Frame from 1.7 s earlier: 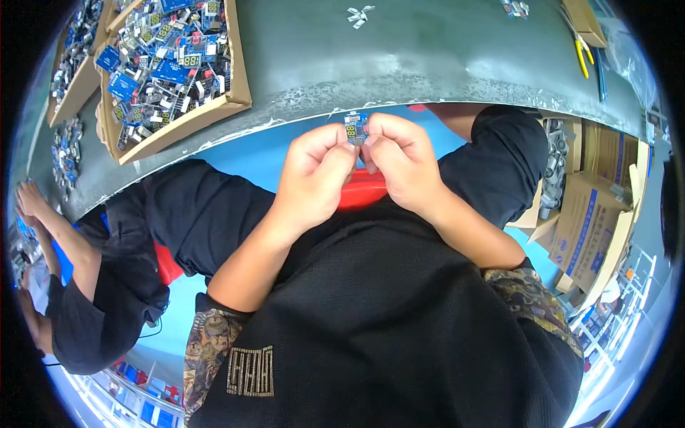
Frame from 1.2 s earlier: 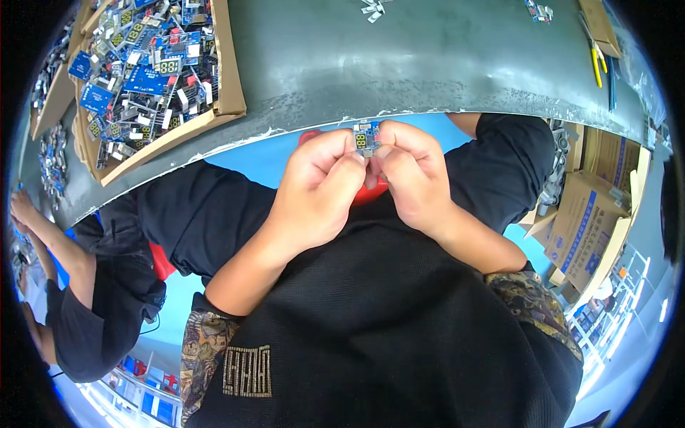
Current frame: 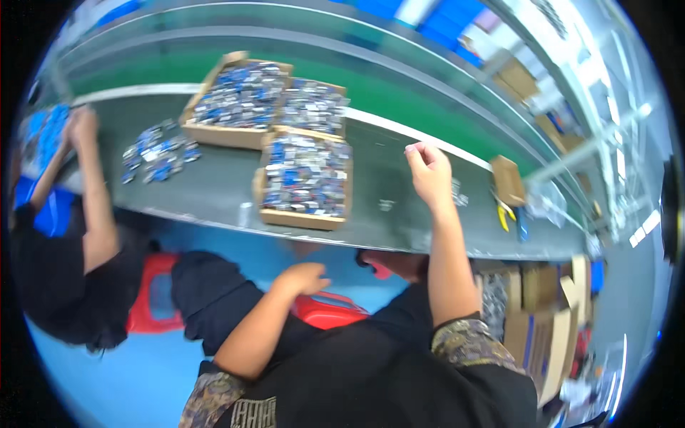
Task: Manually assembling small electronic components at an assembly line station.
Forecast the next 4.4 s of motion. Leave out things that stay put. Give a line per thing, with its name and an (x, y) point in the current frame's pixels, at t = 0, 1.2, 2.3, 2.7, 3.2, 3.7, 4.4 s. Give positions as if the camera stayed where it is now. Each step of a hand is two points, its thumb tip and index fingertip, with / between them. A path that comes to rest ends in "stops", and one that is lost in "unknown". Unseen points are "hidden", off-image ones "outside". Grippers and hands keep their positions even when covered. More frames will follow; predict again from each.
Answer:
small blue circuit board with display: hidden (406, 268) (394, 262) (413, 276) (414, 277) (409, 277) (385, 270)
tiny silver metal strip: hidden hidden (413, 243) (424, 270) (423, 272) (417, 273) hidden
left hand: (328, 284)/(321, 274) (402, 273)/(403, 257) (391, 269)/(387, 257) (405, 286)/(407, 273) (406, 285)/(407, 277) (401, 284)/(401, 276) (380, 272)/(380, 269)
right hand: (410, 148)/(409, 154) (415, 277)/(412, 259) (417, 258)/(415, 248) (430, 273)/(426, 267) (428, 275)/(424, 268) (421, 277)/(418, 274) (392, 283)/(389, 287)

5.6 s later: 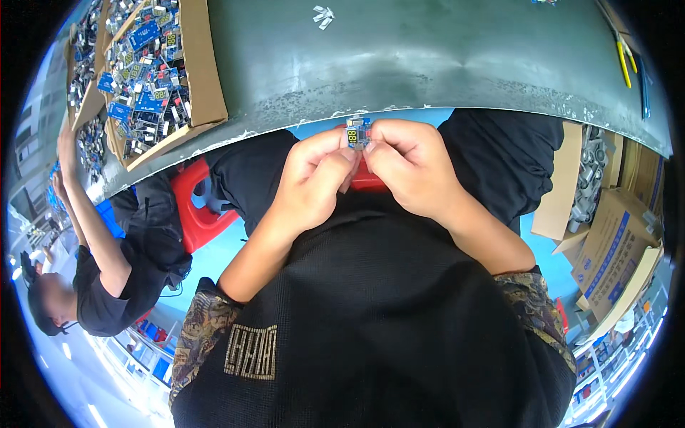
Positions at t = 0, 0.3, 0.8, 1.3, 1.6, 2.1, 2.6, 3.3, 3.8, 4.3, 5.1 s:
small blue circuit board with display: (359, 132) (357, 134) (356, 135) (360, 139) (247, 125) hidden hidden hidden hidden hidden hidden
small blue circuit board with display: outside outside outside outside outside outside outside outside (334, 185) (332, 187) (306, 215)
tiny silver metal strip: hidden hidden hidden hidden hidden hidden hidden hidden hidden (325, 16) (320, 198)
left hand: (349, 151)/(361, 165) (348, 148)/(349, 167) (349, 151)/(353, 171) (350, 168)/(365, 184) (354, 149)/(352, 170) (348, 134)/(353, 141) (337, 139)/(341, 146) (321, 159)/(338, 148) (330, 184)/(350, 177) (319, 194)/(338, 195) (303, 222)/(307, 221)
right hand: (372, 147)/(378, 165) (370, 146)/(379, 168) (372, 149)/(370, 170) (373, 148)/(385, 174) (270, 146)/(293, 149) (111, 108)/(138, 96) unknown

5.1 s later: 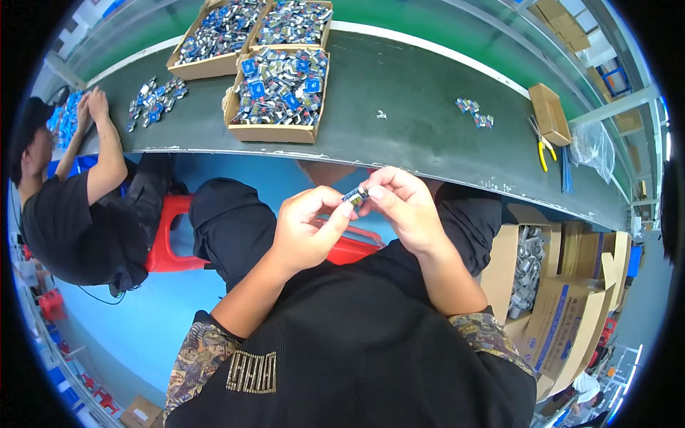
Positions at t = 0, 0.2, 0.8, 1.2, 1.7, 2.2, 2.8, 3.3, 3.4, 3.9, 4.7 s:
small blue circuit board with display: (355, 197) (367, 202) (381, 203) (380, 204) (381, 200) (373, 196) (371, 196) (370, 195) (371, 195) (372, 198) hidden
tiny silver metal strip: (365, 190) (376, 197) (388, 199) (387, 199) (387, 194) hidden hidden hidden hidden hidden hidden
left hand: (345, 207)/(344, 212) (356, 214)/(351, 214) (369, 217)/(363, 216) (370, 214)/(363, 213) (369, 212)/(364, 212) (372, 208)/(369, 221) (366, 206)/(362, 216) (364, 199)/(361, 211) (368, 197)/(362, 208) (367, 196)/(365, 206) (307, 196)/(303, 212)
right hand: (375, 187)/(369, 186) (386, 195)/(381, 192) (395, 204)/(394, 199) (395, 201)/(392, 197) (395, 198)/(394, 193) (387, 207)/(381, 215) (378, 204)/(384, 214) (378, 198)/(386, 211) (379, 198)/(387, 211) (378, 198)/(382, 212) (292, 79)/(302, 83)

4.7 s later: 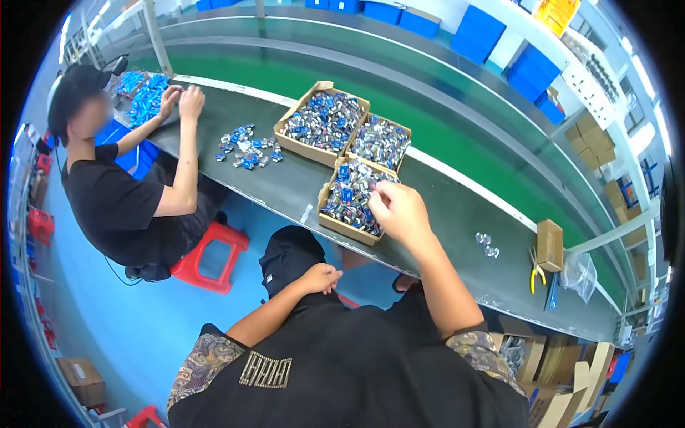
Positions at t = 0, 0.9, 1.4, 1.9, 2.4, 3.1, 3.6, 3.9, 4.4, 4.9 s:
small blue circuit board with display: hidden (489, 250) (428, 268) (399, 273) (397, 272) (399, 257) (405, 255) (406, 255) (407, 256) (403, 264)
tiny silver metal strip: hidden hidden hidden hidden (425, 239) (419, 243) (411, 252) (411, 253) (412, 254) (406, 262)
left hand: (342, 273)/(335, 284) (397, 312)/(392, 308) (415, 270)/(414, 276) (393, 272)/(392, 282) (391, 273)/(387, 284) (393, 261)/(393, 265) (398, 260)/(399, 260) (399, 261)/(399, 262) (399, 262)/(398, 263) (398, 270)/(398, 270)
right hand: (377, 198)/(382, 201) (489, 256)/(494, 254) (438, 273)/(442, 267) (426, 246)/(429, 238) (428, 248)/(429, 239) (422, 247)/(422, 244) (419, 254)/(410, 252) (418, 255)/(410, 254) (419, 257)/(411, 256) (413, 265)/(406, 264)

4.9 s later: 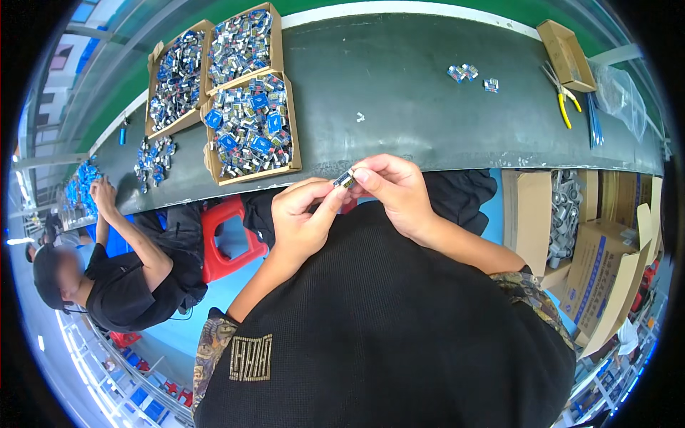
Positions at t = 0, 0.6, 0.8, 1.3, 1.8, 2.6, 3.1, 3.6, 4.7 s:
small blue circuit board with display: (346, 180) (362, 202) (358, 192) (363, 191) (368, 190) (368, 187) (368, 188) (368, 188) (375, 222)
left hand: (343, 191)/(345, 190) (355, 209)/(356, 219) (356, 203)/(356, 215) (361, 200)/(360, 212) (366, 201)/(363, 213) (362, 198)/(362, 211) (365, 198)/(370, 209) (365, 200)/(372, 207) (372, 237)/(377, 240)
right hand: (362, 172)/(355, 173) (376, 184)/(364, 189) (376, 199)/(371, 210) (370, 204)/(367, 215) (378, 198)/(378, 210) (376, 197)/(377, 210) (377, 195)/(380, 210) (376, 197)/(373, 208) (380, 231)/(387, 243)

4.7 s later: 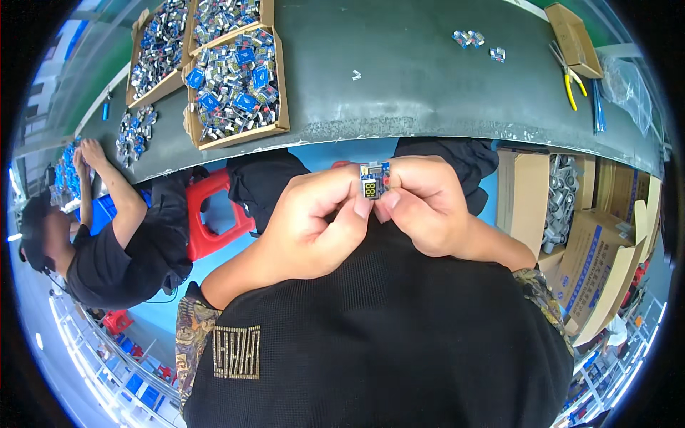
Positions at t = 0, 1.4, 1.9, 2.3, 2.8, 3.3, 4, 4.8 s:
small blue circuit board with display: (374, 181) (367, 154) (382, 156) hidden hidden hidden hidden hidden
small blue circuit board with display: (475, 39) (475, 39) (475, 39) (475, 39) (475, 39) (481, 38) (360, 150) (342, 152)
left hand: (370, 198)/(375, 203) (363, 165)/(374, 176) (348, 178)/(341, 196) (336, 170)/(330, 182) (315, 180)/(313, 180) (357, 178)/(365, 166) (351, 147)/(357, 162) (336, 154)/(342, 167)
right hand: (379, 192)/(387, 207) (376, 166)/(367, 176) (387, 164)/(394, 182) (250, 61)/(270, 60) (503, 48)/(503, 49) (481, 45)/(487, 40) (377, 154)/(371, 139) (367, 80)/(368, 71)

